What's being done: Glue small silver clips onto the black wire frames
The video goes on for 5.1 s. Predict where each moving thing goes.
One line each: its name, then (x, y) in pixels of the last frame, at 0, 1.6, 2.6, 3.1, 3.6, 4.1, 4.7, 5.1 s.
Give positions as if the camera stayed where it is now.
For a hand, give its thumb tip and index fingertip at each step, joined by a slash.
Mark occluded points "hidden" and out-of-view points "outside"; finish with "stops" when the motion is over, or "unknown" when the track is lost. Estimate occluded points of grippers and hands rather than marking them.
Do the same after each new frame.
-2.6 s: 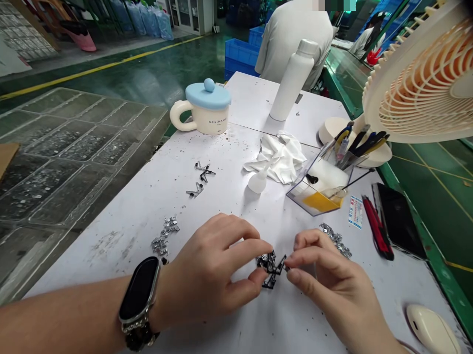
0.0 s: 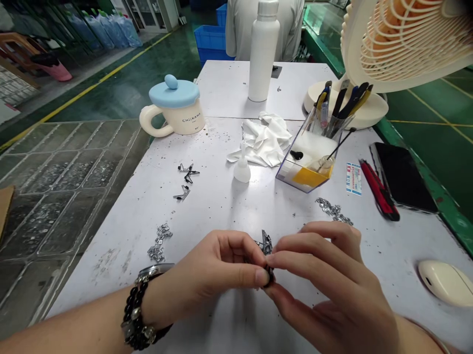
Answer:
black wire frame: (269, 274) (251, 269) (252, 268) (252, 270) (253, 270) (257, 261) (259, 256) (254, 251)
thin black applicator rod: (337, 148) (358, 204) hidden hidden hidden (349, 154) stops
left hand: (271, 281)/(270, 270) (252, 270)/(247, 267) (252, 270)/(247, 268) (253, 270)/(248, 267) (252, 272)/(246, 269) (261, 270)/(254, 265) (266, 267)/(256, 265) (259, 250)/(249, 253)
right hand: (283, 278)/(274, 267) (367, 195)/(415, 156) unknown

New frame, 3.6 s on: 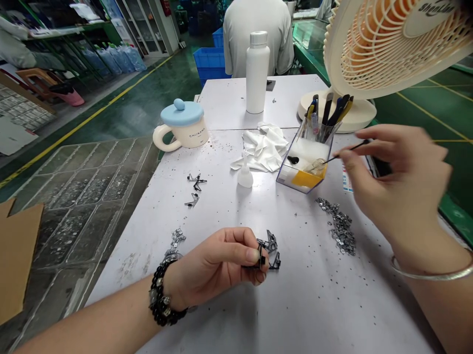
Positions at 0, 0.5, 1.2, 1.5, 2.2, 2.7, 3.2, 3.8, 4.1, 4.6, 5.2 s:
black wire frame: (259, 259) (263, 251) (265, 248) (260, 244) (266, 249) (258, 244) (270, 243) hidden hidden hidden hidden
black wire frame: (192, 201) (192, 201) (192, 201) (192, 201) (192, 201) (192, 201) (191, 200) (213, 215) (227, 225) (260, 249) (270, 277)
left hand: (259, 259)/(254, 258) (266, 259)/(260, 255) (270, 256)/(262, 255) (264, 242)/(255, 246) (267, 258)/(262, 253) (264, 258)/(261, 238) (208, 205)/(203, 196) (194, 205)/(189, 207) (191, 205)/(187, 207) (256, 255)/(246, 245) (265, 301)/(272, 263)

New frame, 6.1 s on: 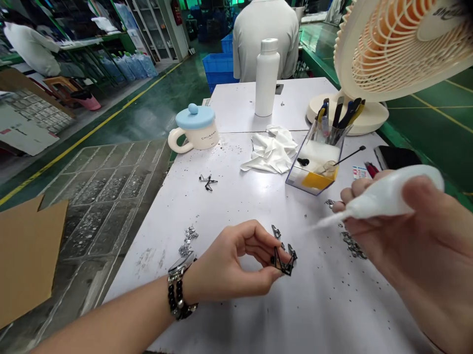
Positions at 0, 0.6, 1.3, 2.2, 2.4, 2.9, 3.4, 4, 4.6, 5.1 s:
black wire frame: (282, 264) (287, 266) (288, 267) (285, 261) (287, 260) (287, 261) (287, 262) (287, 313) hidden hidden
small white glue bottle: (392, 194) (390, 238) (385, 240) (420, 228) (412, 233) (404, 235) (405, 236) (273, 200) (260, 183) (260, 183)
left hand: (281, 281)/(276, 254) (281, 285)/(282, 260) (282, 285)/(281, 260) (277, 279)/(276, 255) (278, 278)/(276, 252) (278, 279)/(276, 252) (278, 277)/(276, 253) (286, 323)/(293, 294) outside outside/(280, 352)
right hand: (399, 180)/(379, 196) (366, 227)/(367, 229) (361, 231)/(366, 224) (397, 211)/(408, 225) (375, 220)/(399, 238) (378, 222)/(383, 232) (384, 228)/(392, 230) (276, 203)/(291, 201) (210, 240)/(200, 245) (223, 234)/(223, 236)

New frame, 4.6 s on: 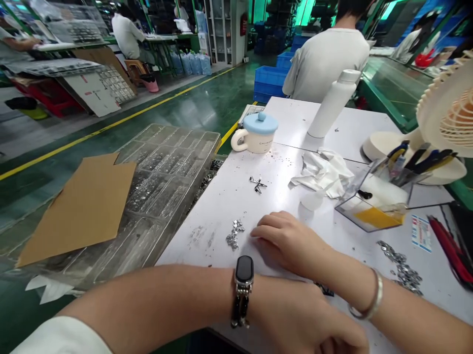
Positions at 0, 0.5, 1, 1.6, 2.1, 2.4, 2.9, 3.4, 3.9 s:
left hand: outside outside (346, 294)/(345, 270) (343, 286)/(345, 267) (342, 285)/(342, 266) (339, 283)/(342, 266) (336, 281)/(340, 266) (338, 284)/(341, 269) (341, 287)/(344, 267)
right hand: (265, 236)/(254, 237) (282, 235)/(279, 237) unknown

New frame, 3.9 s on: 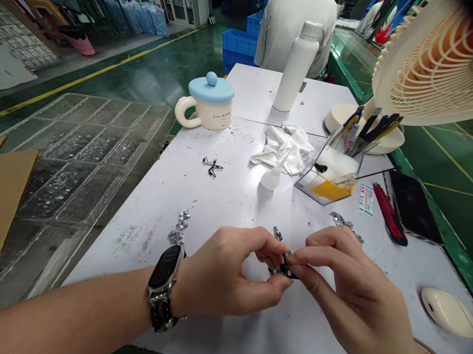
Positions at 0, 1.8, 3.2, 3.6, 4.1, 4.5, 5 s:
black wire frame: (287, 267) (280, 260) (289, 266) (290, 266) (291, 265) (291, 266) (289, 259)
thin black applicator rod: (372, 174) hidden (455, 170) (380, 172) stops
left hand: (283, 280)/(287, 257) (291, 280)/(278, 261) (285, 280)/(286, 259) (281, 273)/(286, 255) (281, 272)/(287, 255) (279, 273)/(287, 255) (278, 270)/(283, 249)

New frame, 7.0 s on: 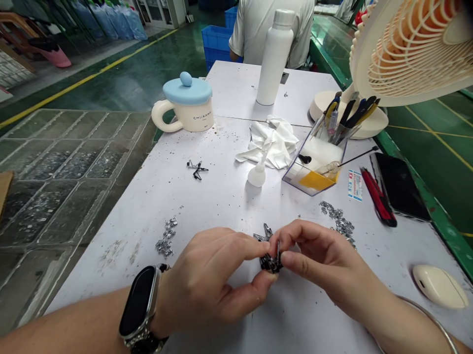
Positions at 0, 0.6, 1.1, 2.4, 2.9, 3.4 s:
thin black applicator rod: (356, 158) (356, 158) (356, 158) (356, 158) (358, 174) (361, 194)
left hand: (267, 275)/(271, 255) (267, 279)/(274, 251) (271, 284)/(277, 240) (276, 270)/(270, 265) (274, 267)/(271, 265) (272, 261)/(267, 262)
right hand: (281, 254)/(281, 254) (288, 276)/(287, 237) (291, 266)/(289, 245) (367, 183)/(396, 147) unknown

